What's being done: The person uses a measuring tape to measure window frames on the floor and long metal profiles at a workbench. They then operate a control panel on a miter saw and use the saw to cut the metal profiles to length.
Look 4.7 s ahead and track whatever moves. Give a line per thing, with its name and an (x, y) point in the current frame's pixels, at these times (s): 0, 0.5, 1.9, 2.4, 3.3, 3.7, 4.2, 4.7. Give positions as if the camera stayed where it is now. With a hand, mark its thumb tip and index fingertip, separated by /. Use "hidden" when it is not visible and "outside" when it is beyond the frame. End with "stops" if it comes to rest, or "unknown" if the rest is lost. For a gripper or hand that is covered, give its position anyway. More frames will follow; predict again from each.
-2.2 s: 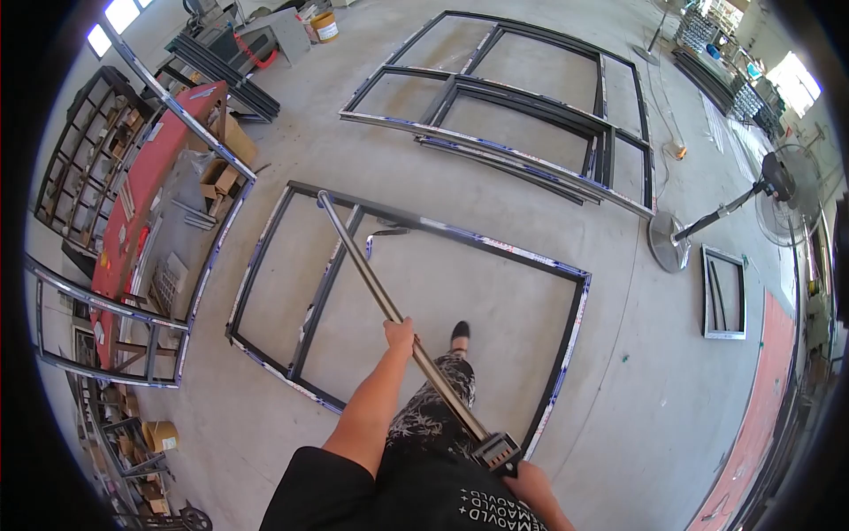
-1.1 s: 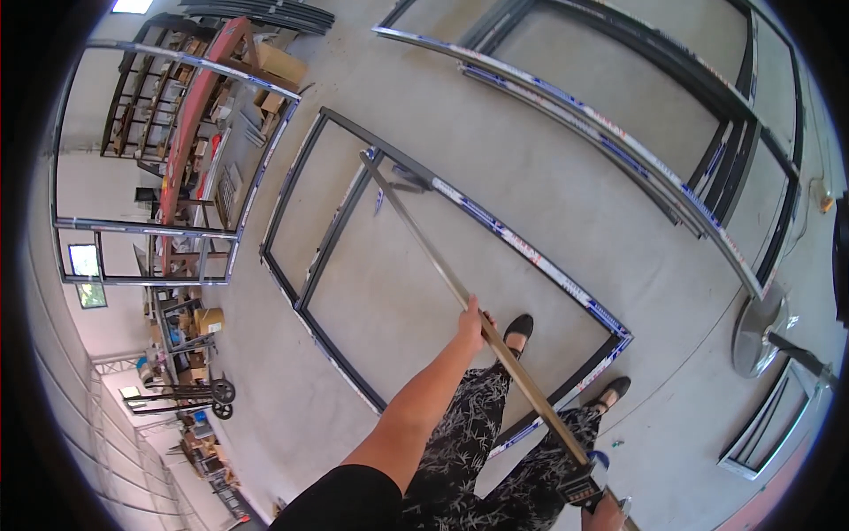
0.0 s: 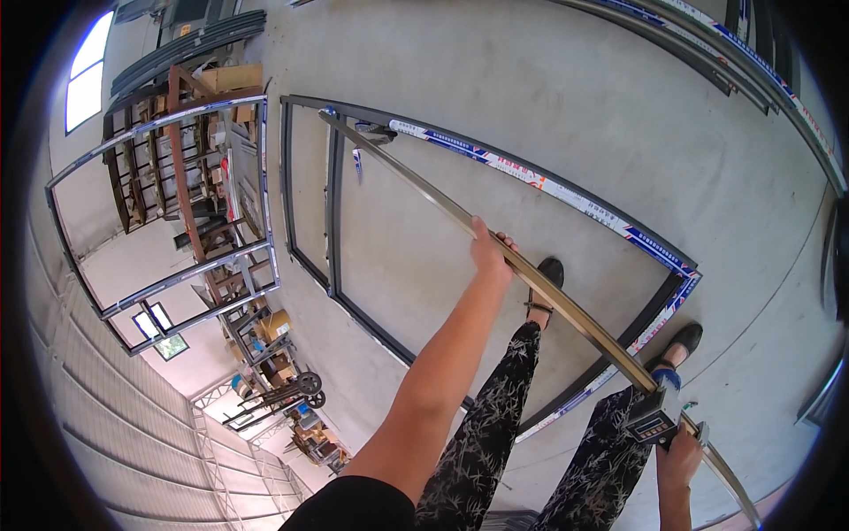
long measuring rod with digital readout: (557, 299) (561, 289) (619, 248) (601, 238) (623, 249) stops
left hand: (475, 219)/(496, 236) (480, 215)/(501, 232) (507, 179)/(528, 189) (517, 178)/(539, 190) (511, 180)/(530, 190) stops
right hand: (658, 450)/(678, 432) (665, 431)/(684, 413) (694, 327)/(702, 313) (696, 335)/(704, 317) (695, 328)/(703, 304) (698, 328)/(715, 304) (697, 317)/(711, 300) (692, 323)/(705, 308)

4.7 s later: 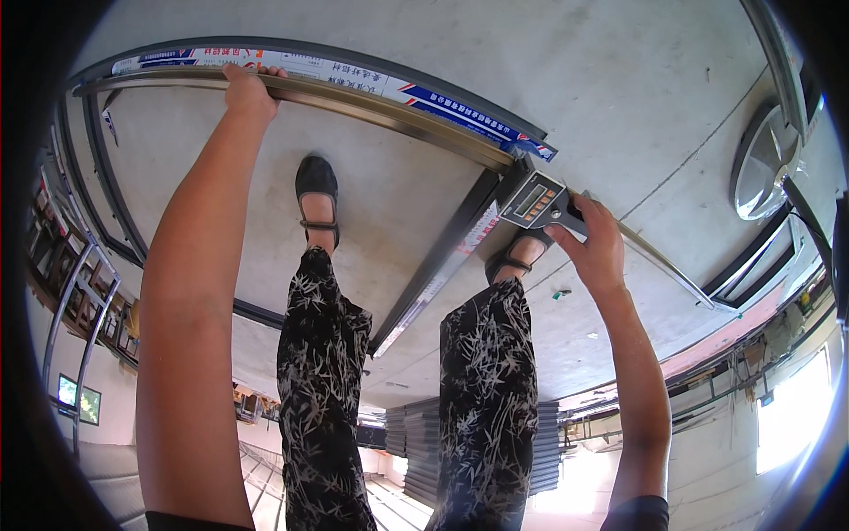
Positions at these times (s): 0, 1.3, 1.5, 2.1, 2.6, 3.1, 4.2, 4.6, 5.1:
long measuring rod with digital readout: (402, 119) (290, 334) (276, 390) (309, 455) (300, 456) (316, 441) (307, 393) (307, 387) (323, 374)
left hand: (227, 69)/(258, 71) (166, 235)/(202, 248) (182, 319)/(212, 320) (261, 421)/(277, 419) (248, 413)/(261, 413) (266, 406)/(278, 406) (259, 372)/(273, 373) (261, 367)/(271, 366) (271, 346)/(276, 343)
right hand: (554, 227)/(574, 203) (503, 456)/(525, 451) (492, 497)/(502, 491) (428, 514)/(441, 511) (391, 506)/(398, 503) (404, 485)/(410, 482) (402, 441)/(406, 437) (403, 435)/(406, 428) (388, 410)/(392, 405)

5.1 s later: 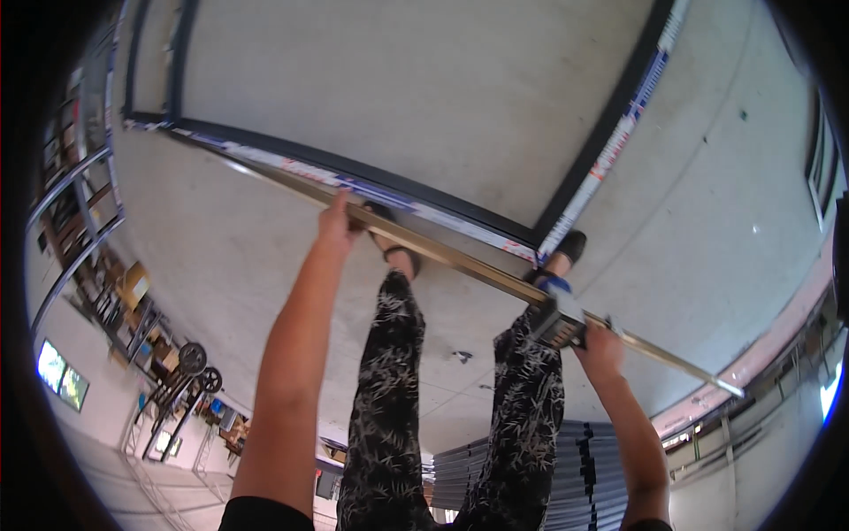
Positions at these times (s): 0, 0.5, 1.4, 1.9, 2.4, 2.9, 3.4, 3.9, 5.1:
long measuring rod with digital readout: (451, 258) (449, 231) (438, 219) (447, 224) (456, 230) (456, 232) (457, 231) (454, 227) (475, 216)
left hand: (344, 189)/(351, 198) (367, 177)/(372, 185) (353, 170)/(352, 180) (350, 170)/(354, 178) (348, 168)/(347, 179) (347, 168)/(348, 180) (348, 167)/(347, 179) (342, 200)/(311, 211) (392, 387)/(384, 373)
right hand: (576, 349)/(588, 330) (557, 292)/(565, 276) (568, 294)/(573, 280) (563, 291)/(573, 271) (571, 298)/(579, 276) (571, 294)/(574, 284) (565, 292)/(573, 269) (565, 290)/(573, 266) (499, 472)/(540, 433)

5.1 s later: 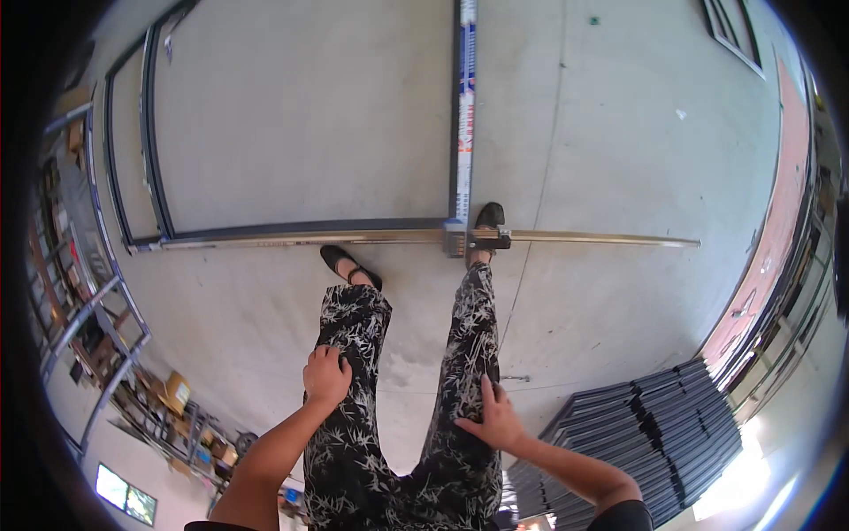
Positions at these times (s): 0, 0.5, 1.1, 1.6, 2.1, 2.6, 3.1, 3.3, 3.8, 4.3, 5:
left hand: (345, 362)/(338, 354) (392, 390)/(362, 364) (680, 326)/(677, 296) (759, 128)/(742, 115) (800, 109)/(791, 105) unknown
right hand: (458, 422)/(488, 377) (521, 379)/(534, 371) (611, 384)/(603, 386) (752, 313)/(744, 309) (778, 239)/(773, 240) (821, 177)/(818, 178) (808, 190)/(804, 192) (825, 179)/(824, 181) unknown

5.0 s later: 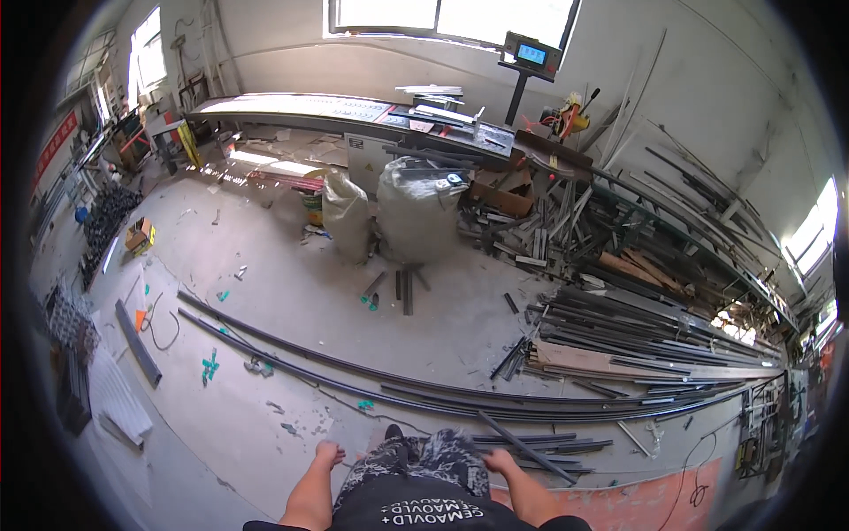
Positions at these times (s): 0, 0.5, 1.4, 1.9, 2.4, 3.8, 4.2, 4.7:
blue and white tape measure: (454, 178) (454, 178) (455, 172) (458, 168) (460, 164) (558, 155) (552, 163) (545, 157)
left hand: (337, 444)/(339, 445) (370, 350)/(372, 352) (462, 180)/(457, 173) (456, 184)/(456, 181) (463, 162)/(457, 161) (408, 130)/(415, 133) (444, 171)/(444, 179) (448, 170)/(447, 177)
right hand: (482, 457)/(489, 463) (500, 405)/(502, 414) (516, 231)/(515, 236) (509, 208)/(509, 212) (493, 157)/(491, 160) (552, 178)/(555, 184) (541, 163)/(542, 168) (534, 158)/(536, 164)

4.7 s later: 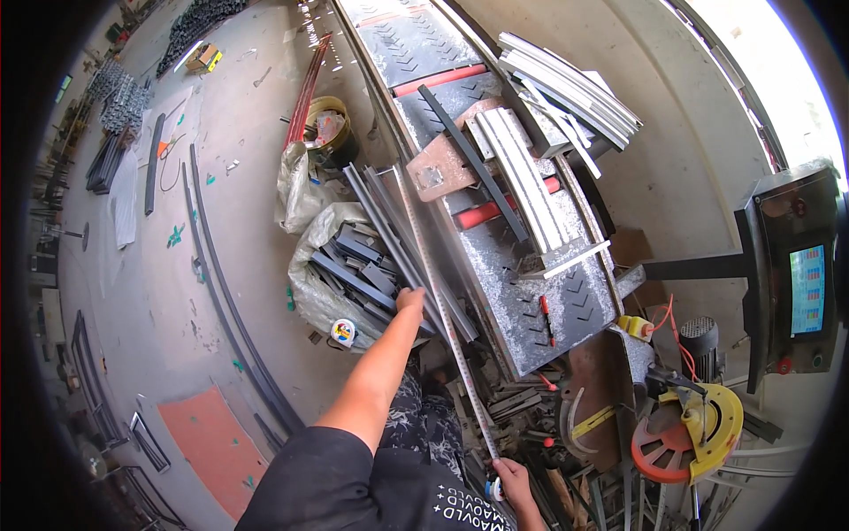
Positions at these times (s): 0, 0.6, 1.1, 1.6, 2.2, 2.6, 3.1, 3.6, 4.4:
blue and white tape measure: (496, 489) (478, 468) (489, 470) (515, 469) (535, 456) (539, 462) (513, 462) (412, 500) (389, 473)
grey metal profile: (395, 252) (388, 258) (395, 257) (369, 256) (359, 274) (359, 283) (286, 369) (195, 380) (287, 330)
left hand: (423, 288)/(418, 291) (382, 285)/(412, 300) (388, 284)/(426, 298) (343, 263)/(403, 272) (308, 272)/(398, 280) (305, 288)/(409, 301) (264, 377)/(341, 366) (190, 382)/(229, 377) (312, 351)/(314, 353)
right hand: (495, 463)/(488, 465) (474, 437)/(465, 444) (483, 438)/(474, 447) (512, 441)/(507, 442) (532, 446)/(534, 446) (537, 452)/(539, 451) (510, 456)/(515, 456) (392, 480)/(397, 475) (398, 444)/(385, 450)

